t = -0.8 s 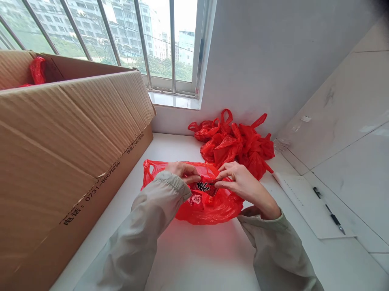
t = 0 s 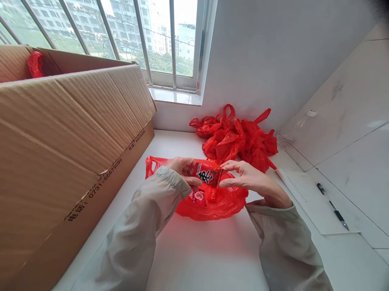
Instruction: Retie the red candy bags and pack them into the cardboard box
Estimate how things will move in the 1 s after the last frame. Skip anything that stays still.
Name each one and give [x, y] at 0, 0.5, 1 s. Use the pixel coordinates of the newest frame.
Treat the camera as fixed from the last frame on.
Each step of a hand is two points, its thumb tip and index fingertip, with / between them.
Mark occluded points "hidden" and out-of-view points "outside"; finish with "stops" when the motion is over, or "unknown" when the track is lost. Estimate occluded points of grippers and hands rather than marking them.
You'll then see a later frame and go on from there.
left hand: [206, 184]/[200, 176] [205, 189]/[200, 180] [213, 181]/[209, 179]
right hand: [218, 185]/[215, 179] [219, 188]/[222, 190] [219, 188]/[213, 184]

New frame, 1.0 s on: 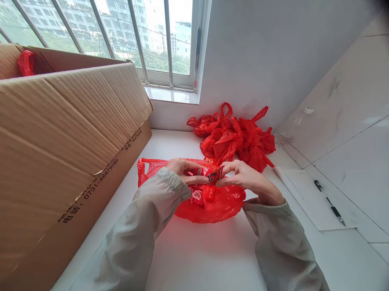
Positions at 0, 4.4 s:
right hand: [216, 187]/[211, 183] [223, 170]/[214, 171]

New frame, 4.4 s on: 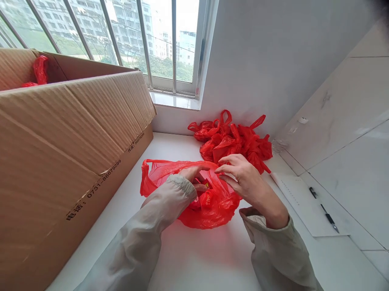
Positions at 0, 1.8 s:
right hand: [222, 173]/[214, 175] [209, 181]/[206, 178]

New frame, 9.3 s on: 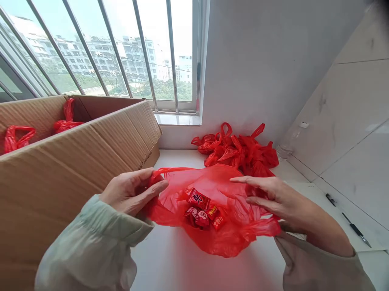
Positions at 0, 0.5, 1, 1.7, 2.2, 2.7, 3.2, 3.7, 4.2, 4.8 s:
red plastic candy bag: [213, 214] [209, 210] [208, 210] [251, 210] [226, 226] [213, 227] [216, 237] [217, 234] [217, 221] [219, 198]
right hand: [248, 196]/[232, 183] [273, 161]/[273, 141] unknown

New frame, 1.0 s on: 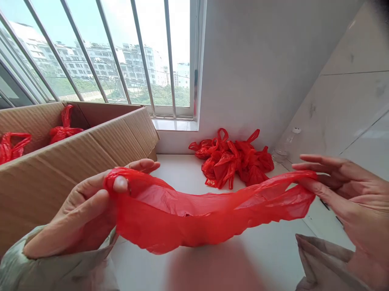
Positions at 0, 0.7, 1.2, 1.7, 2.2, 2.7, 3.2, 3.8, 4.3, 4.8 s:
red plastic candy bag: [204, 217] [244, 217] [220, 233] [208, 234] [211, 244] [213, 241] [213, 228] [215, 205] [208, 204] [205, 209]
left hand: [117, 181]/[137, 174] [259, 273]/[234, 189] [233, 200]/[239, 217] [223, 202]/[214, 209] [226, 253]/[204, 241] [196, 194]/[199, 215] [203, 204]/[201, 217] [182, 206]/[162, 222] [175, 207]/[164, 221] [169, 217]/[166, 216]

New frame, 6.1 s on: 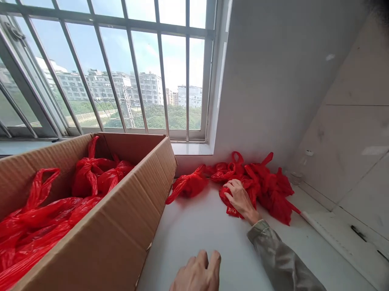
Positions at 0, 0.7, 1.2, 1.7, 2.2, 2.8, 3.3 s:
red plastic candy bag: [234, 196] [240, 195] [249, 221] [235, 236] [237, 240] [237, 234] [237, 236]
right hand: [225, 193]/[221, 188] [250, 209]/[249, 207] [265, 242]/[263, 244] outside [248, 244]/[244, 236] [252, 235]/[252, 227] [264, 226]/[263, 230]

